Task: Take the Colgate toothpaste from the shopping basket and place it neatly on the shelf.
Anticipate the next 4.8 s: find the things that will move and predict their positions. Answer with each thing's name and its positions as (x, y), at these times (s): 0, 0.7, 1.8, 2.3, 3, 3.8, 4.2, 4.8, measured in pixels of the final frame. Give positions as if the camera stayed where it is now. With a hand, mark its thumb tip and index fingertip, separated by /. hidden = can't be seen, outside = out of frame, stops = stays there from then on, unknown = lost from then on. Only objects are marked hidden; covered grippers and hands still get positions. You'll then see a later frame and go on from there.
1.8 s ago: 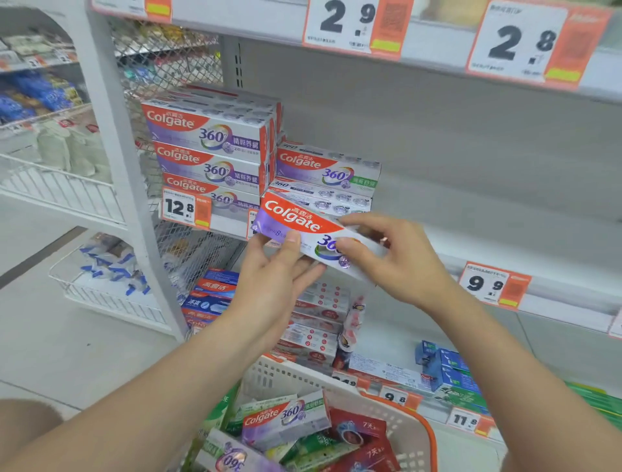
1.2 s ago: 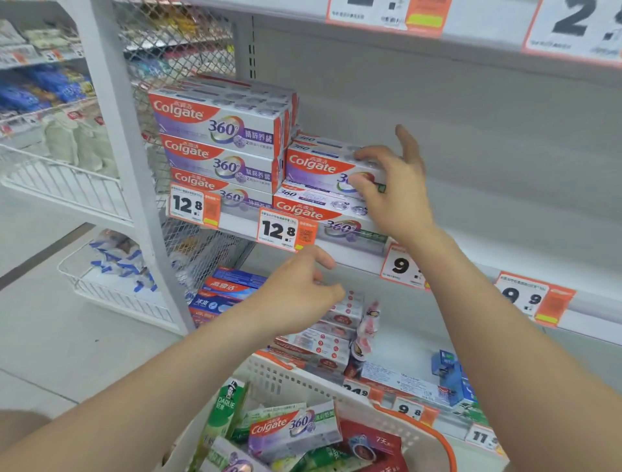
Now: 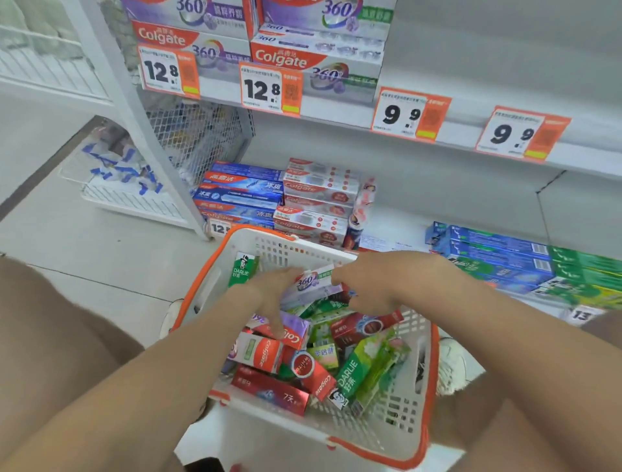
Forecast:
purple and white Colgate 360 toothpaste box: (311, 287) (310, 313) (279, 262) (309, 234) (364, 149) outside outside outside
purple and white Colgate 360 toothpaste box: (280, 327) (280, 327) (298, 308) (355, 213) (347, 160) (356, 31) (323, 29) (321, 31)
left hand: (281, 339)/(300, 270) (274, 348)/(296, 296) (281, 266)/(270, 256) (304, 183)/(298, 168) (325, 98)/(324, 47) outside (277, 36)/outside (260, 41)/(257, 16)
right hand: (358, 294)/(337, 283) (352, 283)/(336, 272) (311, 299)/(328, 299) (354, 151)/(357, 127) (332, 72)/(331, 72) (378, 32)/outside (348, 40)/outside (353, 46)/(378, 17)

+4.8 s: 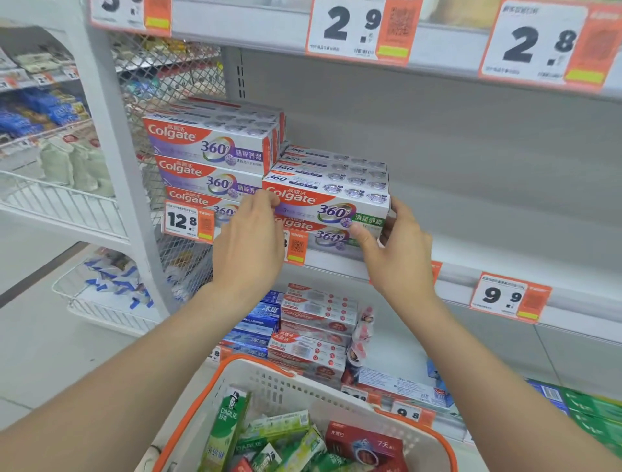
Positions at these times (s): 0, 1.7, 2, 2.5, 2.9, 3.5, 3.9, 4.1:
purple and white Colgate 360 toothpaste box: hidden hidden outside (316, 353) (344, 323) (337, 290) (350, 347) (332, 297)
right hand: (354, 223)/(374, 201) outside outside (328, 425)/(337, 335) (382, 360)/(351, 347) (386, 295)/(379, 291) (348, 293)/(357, 276) (343, 283)/(347, 269)

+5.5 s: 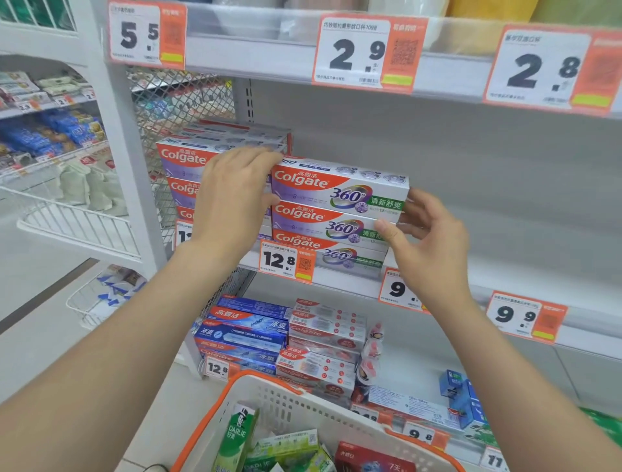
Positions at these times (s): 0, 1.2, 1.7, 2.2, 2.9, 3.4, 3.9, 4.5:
left hand: (271, 201)/(271, 158) (284, 220)/(275, 231) (287, 210)/(277, 212) (280, 198)/(268, 194) (194, 197)/(170, 168) (183, 206)/(177, 172) (188, 208)/(170, 171) (266, 290)/(264, 276)
right hand: (376, 223)/(400, 189) (377, 249)/(380, 250) (393, 216)/(397, 203) (393, 218)/(387, 204) (272, 169)/(262, 151) (254, 160)/(258, 167) (250, 161)/(257, 168) (289, 296)/(287, 286)

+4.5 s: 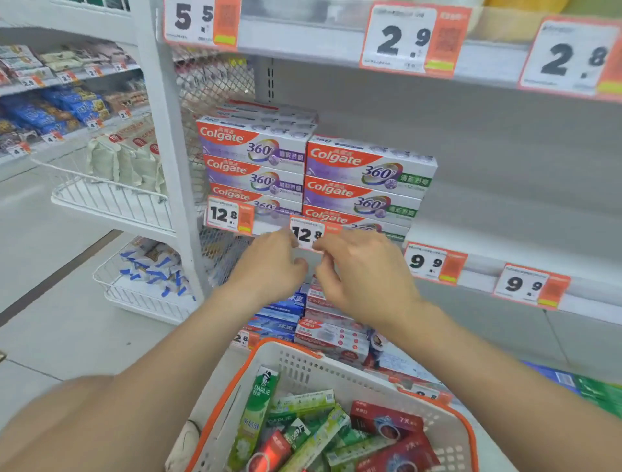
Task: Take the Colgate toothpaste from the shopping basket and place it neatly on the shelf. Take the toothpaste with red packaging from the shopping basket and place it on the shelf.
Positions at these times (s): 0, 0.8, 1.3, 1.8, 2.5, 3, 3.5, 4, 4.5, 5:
red Colgate toothpaste box: (269, 454) (269, 454) (269, 454) outside outside (454, 362) (485, 265) (455, 185) (427, 198) (423, 200)
red Colgate toothpaste box: hidden outside outside outside outside (570, 409) outside (600, 190) (508, 211) (475, 192)
left hand: (300, 258)/(296, 247) outside outside outside outside/(395, 464) (544, 362)/(506, 340) (578, 244)/(528, 215) (509, 196)/(483, 158) (473, 199)/(446, 173) (460, 201)/(435, 163)
right hand: (329, 261)/(324, 253) outside outside outside outside (575, 445)/(542, 394) outside/(593, 244) (566, 196)/(596, 161) (483, 229)/(490, 200) (453, 231)/(450, 188)

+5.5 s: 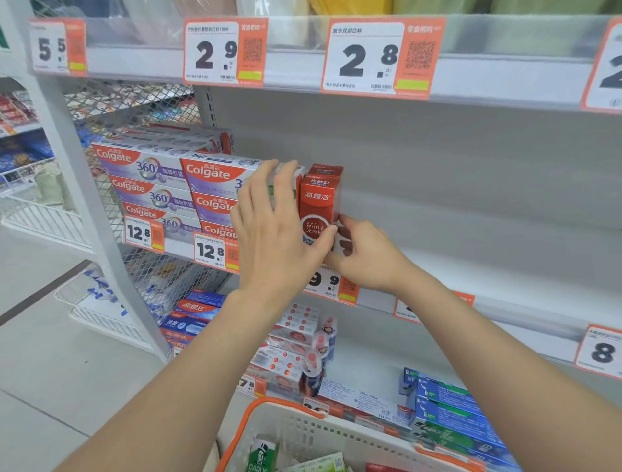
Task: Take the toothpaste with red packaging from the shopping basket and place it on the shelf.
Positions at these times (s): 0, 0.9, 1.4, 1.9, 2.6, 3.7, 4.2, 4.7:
red Colgate toothpaste box: hidden hidden outside outside (389, 436) (394, 218) (362, 226) (347, 225)
red Colgate toothpaste box: outside outside outside outside outside (448, 226) (392, 219) (366, 189)
left hand: (329, 225)/(291, 169) outside/(353, 442) outside outside (392, 377)/(401, 345) (382, 227)/(391, 171) (357, 211)/(353, 176) (328, 223)/(322, 173)
right hand: (324, 250)/(320, 230) (397, 459)/(394, 461) outside outside (441, 444)/(440, 402) (458, 193)/(472, 174) (396, 192)/(408, 177) (352, 262)/(362, 203)

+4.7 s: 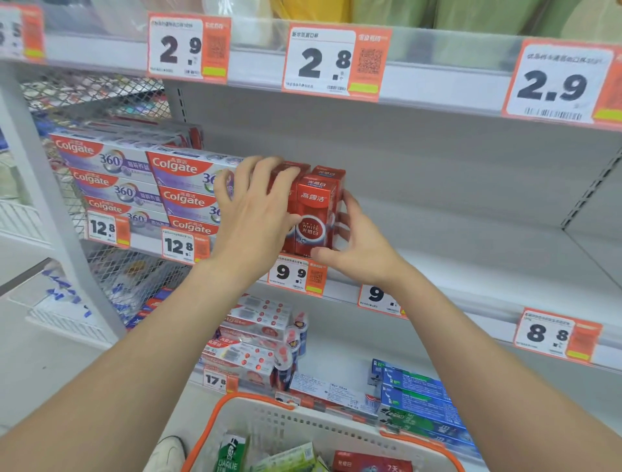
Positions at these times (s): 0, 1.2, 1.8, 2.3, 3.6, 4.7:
red Colgate toothpaste box: (330, 185) (322, 172) (322, 172) (322, 172) (322, 172) hidden
red Colgate toothpaste box: (372, 462) outside (353, 469) (395, 399) (345, 226) (367, 283)
left hand: (295, 217)/(289, 169) outside outside (400, 359)/(398, 329) (314, 293)/(312, 263) outside
right hand: (318, 255)/(327, 199) (428, 441)/(431, 442) (439, 430)/(429, 418) (416, 402)/(400, 356) (352, 241)/(354, 216) outside

